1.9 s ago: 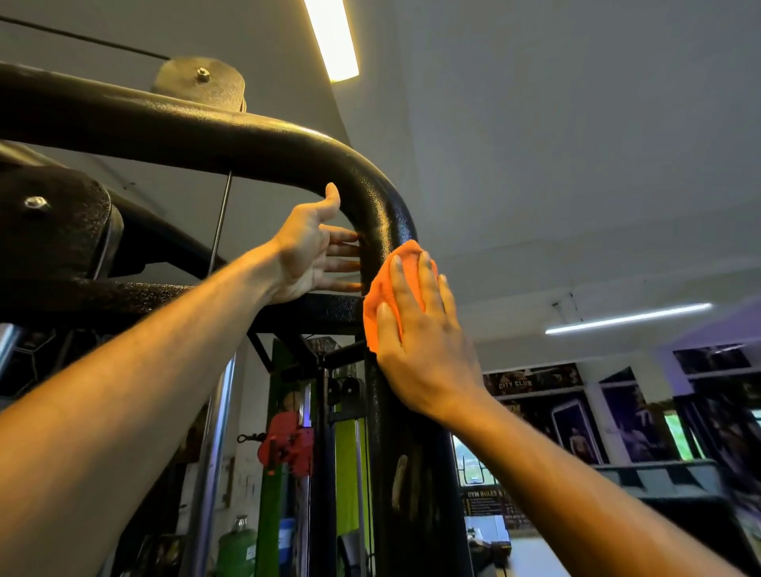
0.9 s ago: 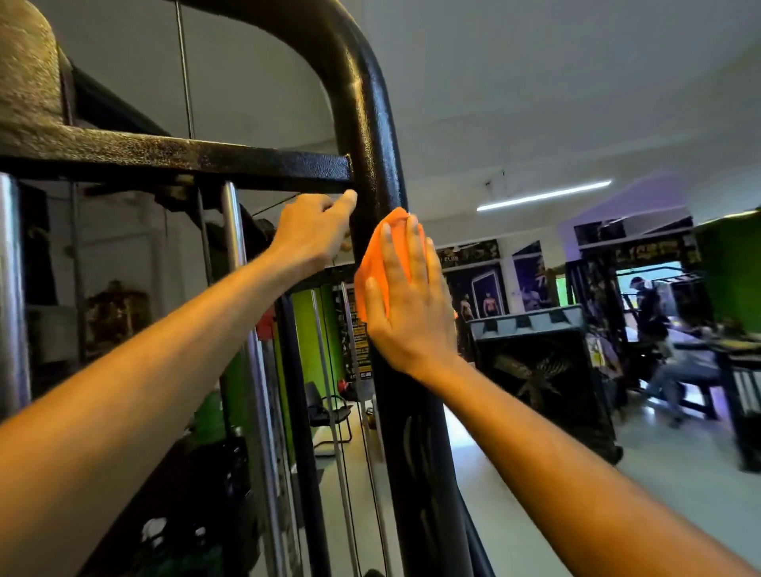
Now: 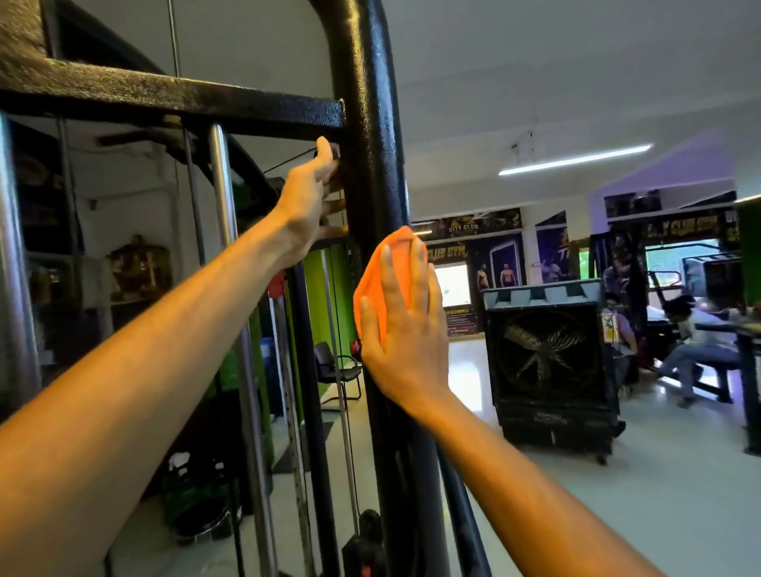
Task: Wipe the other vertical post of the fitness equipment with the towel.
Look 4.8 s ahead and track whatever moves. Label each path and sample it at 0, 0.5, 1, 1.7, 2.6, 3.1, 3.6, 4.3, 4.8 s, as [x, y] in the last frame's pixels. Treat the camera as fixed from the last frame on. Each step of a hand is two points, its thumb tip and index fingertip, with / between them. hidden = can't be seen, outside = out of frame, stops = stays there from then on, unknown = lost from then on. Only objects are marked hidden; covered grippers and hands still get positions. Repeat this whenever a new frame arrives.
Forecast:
orange towel: [386, 280] [388, 296] [390, 346] [391, 374] [403, 470] [408, 487] [408, 479] [421, 561] [420, 560]
left hand: [326, 141]/[368, 170] [338, 171]/[371, 191] [365, 242]/[357, 212] [371, 298]/[356, 268] [377, 359]/[365, 326] [382, 399]/[369, 365] [381, 419]/[370, 389] [385, 451]/[376, 428] [387, 481]/[376, 457]
right hand: [365, 300]/[391, 246] [364, 315]/[397, 264] [371, 364]/[405, 314] [373, 378]/[409, 333] [386, 480]/[423, 432] [389, 502]/[425, 453] [389, 492]/[427, 445] outside/[436, 523] outside/[439, 527]

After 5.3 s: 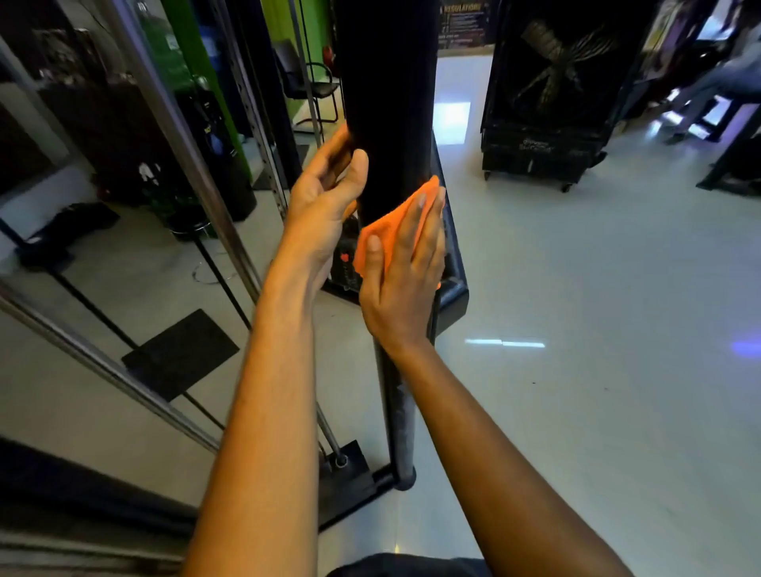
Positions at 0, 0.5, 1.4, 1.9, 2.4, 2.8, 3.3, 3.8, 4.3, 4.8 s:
orange towel: [396, 230] [404, 269] [411, 340] [414, 340] [413, 353] [408, 363] [404, 396] [404, 421] [404, 440] [403, 446]
left hand: [366, 167]/[353, 138] [370, 225]/[366, 206] [377, 267]/[375, 257] [378, 283]/[375, 274] [379, 310]/[376, 303] [379, 330]/[375, 315] [381, 349]/[377, 333] [387, 381]/[382, 366] [386, 392]/[391, 388] [389, 404]/[388, 388]
right hand: [377, 238]/[425, 201] [386, 273]/[431, 243] [389, 348]/[431, 324] [390, 347]/[432, 322] [389, 368]/[424, 337] [386, 372]/[418, 351] [392, 402]/[420, 383] [395, 424]/[418, 407] [399, 443]/[417, 426] [396, 446]/[415, 435]

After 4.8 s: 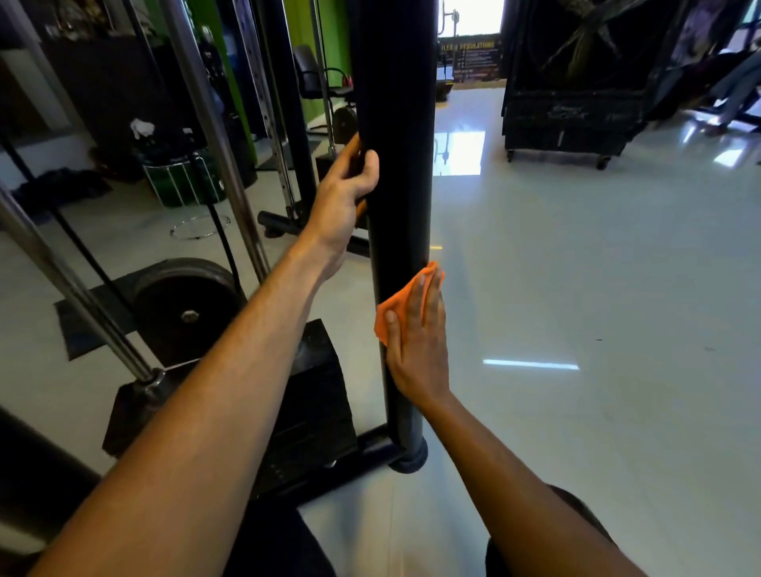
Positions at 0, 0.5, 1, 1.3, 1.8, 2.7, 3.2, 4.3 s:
orange towel: [405, 302] [404, 339] [403, 360] [405, 336] [407, 346] [405, 395] [408, 422] [412, 448]
left hand: [378, 170]/[378, 146] [384, 266]/[380, 249] [381, 285]/[378, 261] [382, 289]/[379, 268] [382, 305]/[393, 294] [384, 366]/[389, 350] [384, 391]/[394, 380] [388, 411]/[391, 400]
right hand: [392, 310]/[429, 270] [392, 345]/[433, 314] [395, 363]/[430, 333] [393, 342]/[430, 312] [392, 349]/[431, 322] [397, 398]/[428, 374] [399, 425]/[428, 404] [406, 451]/[429, 432]

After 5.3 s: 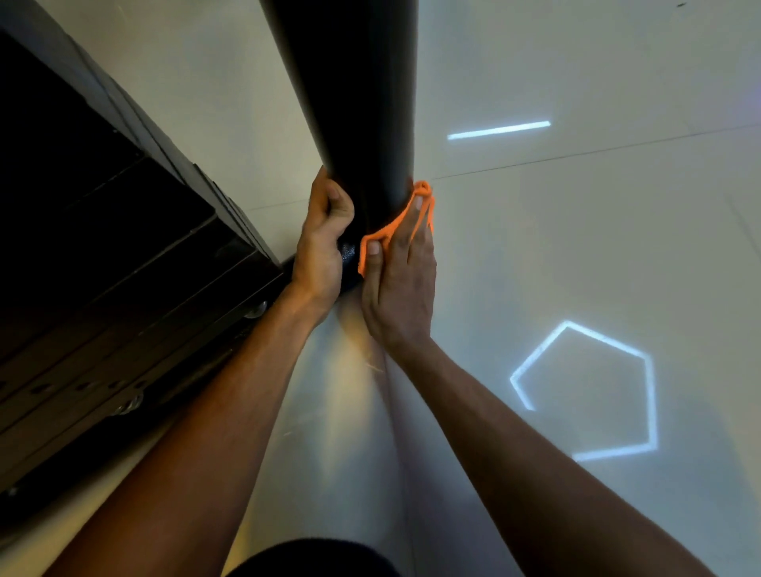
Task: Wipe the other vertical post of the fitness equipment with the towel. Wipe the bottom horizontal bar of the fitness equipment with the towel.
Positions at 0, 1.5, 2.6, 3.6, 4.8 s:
orange towel: [396, 228] [699, 186] hidden hidden hidden
left hand: [350, 190]/[349, 170] [495, 198]/[426, 132] unknown
right hand: [378, 241]/[427, 198] [664, 237]/[676, 85] unknown

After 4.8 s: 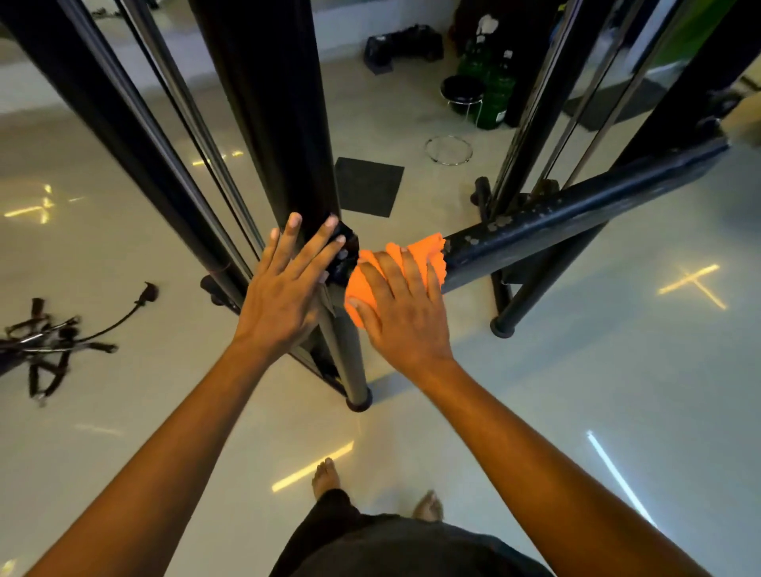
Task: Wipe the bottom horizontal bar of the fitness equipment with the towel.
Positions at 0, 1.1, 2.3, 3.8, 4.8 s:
orange towel: [395, 271] [400, 276] [458, 268] [488, 243] [528, 226]
left hand: [317, 274]/[330, 230] [319, 271]/[332, 233] [366, 302]/[357, 262] [424, 275]/[420, 247] [478, 256]/[463, 232]
right hand: [359, 296]/[376, 254] [364, 290]/[395, 261] [437, 289]/[443, 248] [464, 261]/[465, 227] [513, 250]/[511, 213]

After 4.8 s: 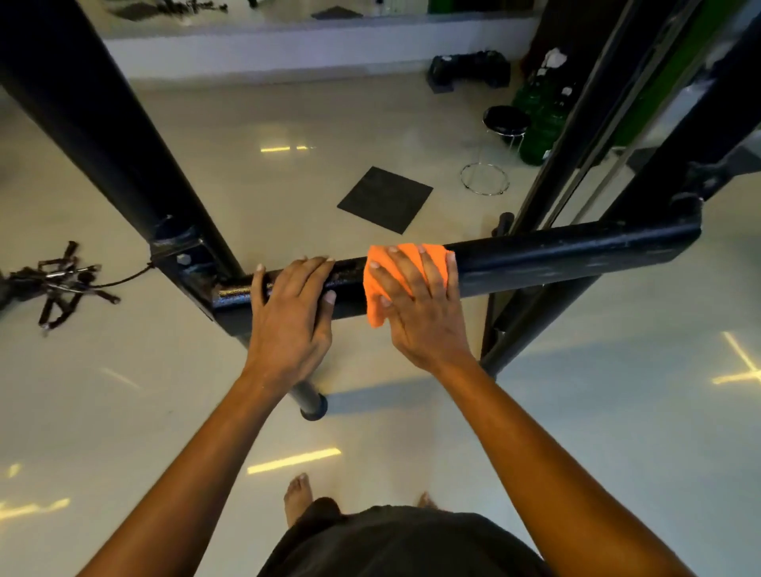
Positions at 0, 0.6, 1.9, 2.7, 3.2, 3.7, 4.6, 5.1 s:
orange towel: [407, 274] [457, 263] [509, 260] [525, 255] [584, 246] [604, 240] [619, 239] [614, 239]
left hand: [327, 293]/[326, 264] [358, 286]/[353, 256] [397, 275]/[390, 250] [451, 268]/[448, 241] [484, 264]/[480, 238] [508, 258]/[503, 236] [523, 259]/[515, 233] [521, 264]/[513, 235]
right hand: [390, 295]/[385, 256] [436, 276]/[438, 242] [482, 280]/[491, 241] [504, 277]/[509, 236] [558, 261]/[567, 224] [584, 249]/[584, 221] [606, 243]/[602, 218] [591, 249]/[591, 223]

